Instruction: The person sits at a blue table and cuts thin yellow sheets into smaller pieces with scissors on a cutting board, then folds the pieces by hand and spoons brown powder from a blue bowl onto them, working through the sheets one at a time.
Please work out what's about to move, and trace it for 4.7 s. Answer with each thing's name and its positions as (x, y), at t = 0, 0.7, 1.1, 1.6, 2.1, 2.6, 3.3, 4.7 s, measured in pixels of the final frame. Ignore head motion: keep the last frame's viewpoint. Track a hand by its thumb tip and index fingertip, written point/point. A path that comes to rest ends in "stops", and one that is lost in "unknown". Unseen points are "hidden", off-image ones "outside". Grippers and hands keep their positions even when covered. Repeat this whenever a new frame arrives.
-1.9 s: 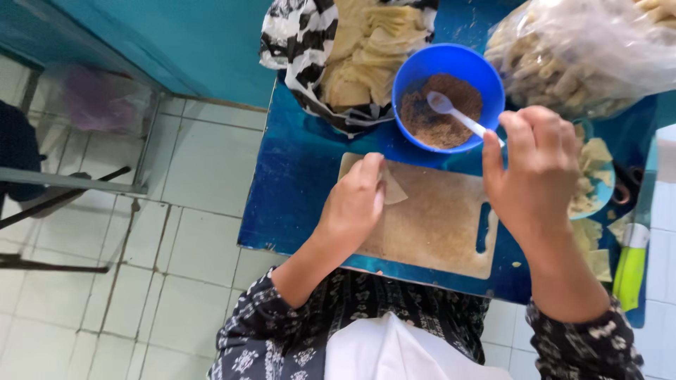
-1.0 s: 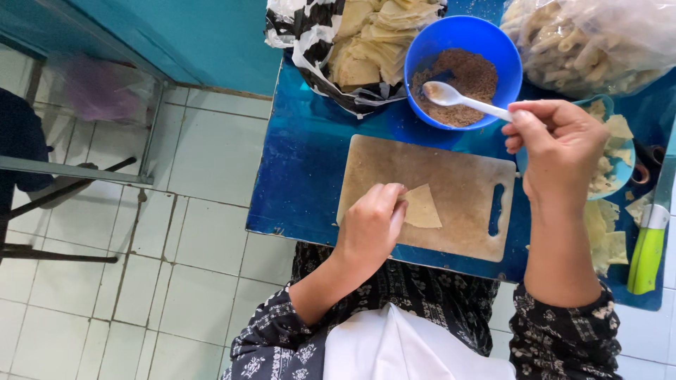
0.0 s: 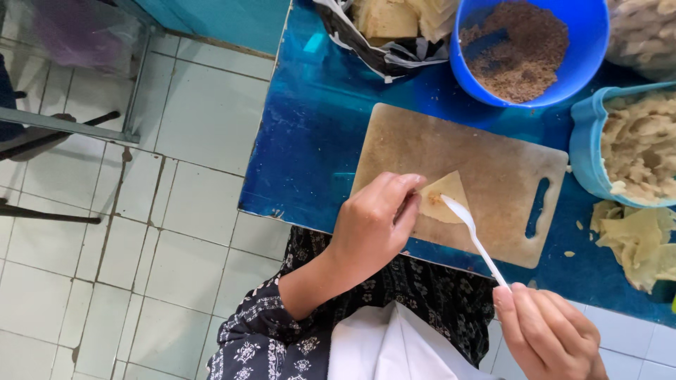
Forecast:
white plastic spoon: (475, 241) (572, 52) stops
thin yellow pastry sheet: (441, 199) (464, 219) (459, 204) (455, 198) (464, 193) (458, 196) (461, 217) hidden
left hand: (414, 196)/(419, 178) (440, 221)/(442, 206) (442, 212)/(441, 202) (432, 224)/(447, 208) (443, 212)/(443, 201) (435, 212)/(435, 203) (439, 239)/(460, 219) (435, 177)/(422, 120)
right hand: (504, 288)/(501, 286) (531, 181)/(547, 178) (479, 220)/(490, 204) (470, 228)/(463, 208) (465, 211)/(469, 205) (453, 223)/(459, 208) (460, 235)/(466, 225) outside

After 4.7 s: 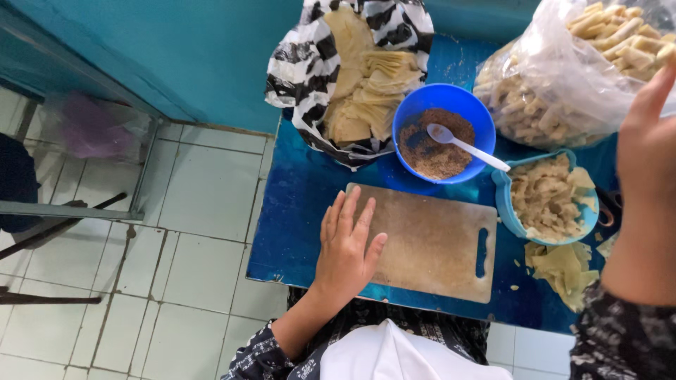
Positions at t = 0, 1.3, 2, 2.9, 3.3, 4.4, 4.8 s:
thick stack of yellow pastry sheets: hidden (411, 35) (413, 238) (331, 208) stops
small bunch of yellow pastry sheets: hidden hidden hidden (415, 242) (424, 248) (390, 223) (390, 238)
left hand: (383, 238)/(370, 202) (357, 161)/(354, 143) (421, 264)/(415, 220) (404, 248)/(422, 217) (410, 244)/(427, 224) (398, 223)/(390, 222) (354, 220)/(400, 197)
right hand: (604, 87)/(598, 72) (406, 18)/(404, 18) (422, 268)/(431, 251) (426, 270)/(430, 262) (457, 240)/(448, 239) (427, 221)/(428, 210) (398, 250)/(404, 236)

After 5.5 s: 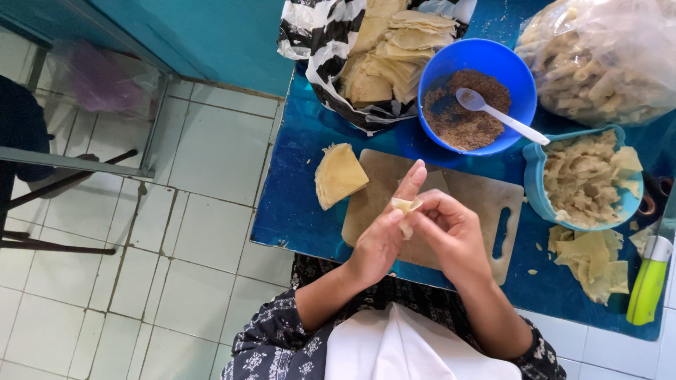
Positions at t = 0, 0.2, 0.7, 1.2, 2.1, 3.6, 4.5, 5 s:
small bunch of yellow pastry sheets: (402, 212) (378, 206) (375, 229) (412, 227) (390, 204) (399, 227) (380, 217) (405, 224)
left hand: (397, 212)/(422, 172) (362, 198)/(392, 157) (385, 216)/(404, 202) (420, 230)/(430, 221) (352, 168)/(406, 148) (409, 231)/(417, 217) (362, 192)/(380, 162) (396, 218)/(395, 193)
right hand: (413, 218)/(411, 213) (447, 201)/(443, 203) (463, 216)/(480, 208) (436, 230)/(432, 219) (427, 213)/(434, 209) (407, 250)/(409, 236) (418, 225)/(418, 208) (423, 225)/(426, 220)

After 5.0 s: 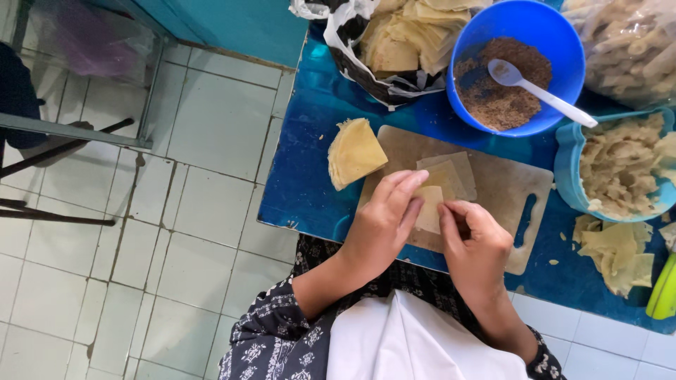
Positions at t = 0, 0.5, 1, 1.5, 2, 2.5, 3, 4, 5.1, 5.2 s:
small bunch of yellow pastry sheets: hidden hidden hidden (368, 142) (417, 152) (406, 200) (414, 222) (381, 196) (413, 211) (413, 211)
left hand: (418, 202)/(419, 175) (349, 188)/(356, 177) (344, 176)/(341, 160) (359, 163)/(358, 143) (361, 175)/(369, 142) (378, 194)/(410, 166) (411, 235)/(419, 217) (373, 193)/(397, 174) (391, 215)/(397, 199) (389, 214)/(396, 199)
right hand: (445, 210)/(448, 205) (425, 188)/(424, 173) (367, 145)/(368, 147) (385, 148)/(379, 145) (426, 184)/(424, 179) (421, 205)/(420, 200) (413, 269)/(417, 264) (439, 229)/(442, 209) (557, 205)/(577, 192) (568, 205)/(581, 198)

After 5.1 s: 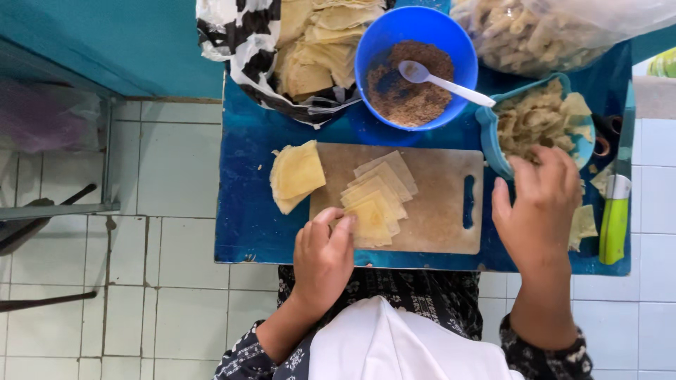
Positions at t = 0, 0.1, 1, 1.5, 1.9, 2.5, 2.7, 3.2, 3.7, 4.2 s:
left hand: (350, 229)/(349, 214) (347, 229)/(348, 214) (357, 243)/(359, 225) stops
right hand: (499, 184)/(512, 167) (510, 181)/(518, 172) (433, 221)/(388, 196) (439, 196)/(388, 173) (434, 199)/(391, 170) (433, 186)/(399, 155) (432, 197)/(390, 160) (430, 206)/(386, 169) (430, 201)/(386, 170) (424, 183)/(393, 156)

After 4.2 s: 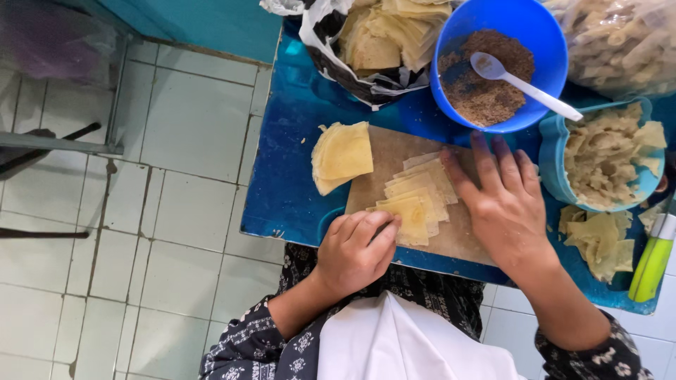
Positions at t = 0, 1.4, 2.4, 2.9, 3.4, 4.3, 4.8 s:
black-handled scissors: (665, 182) (665, 182) (665, 182) (654, 181) (659, 159) outside (609, 278)
green-handled knife: (663, 227) (663, 227) (663, 227) (663, 227) (659, 246) (665, 230) (615, 243)
right hand: (474, 186)/(447, 153) (567, 232)/(556, 220) (561, 260)/(555, 243) (644, 179)/(660, 159) (630, 144)/(649, 131) outside (560, 265)/(606, 256)

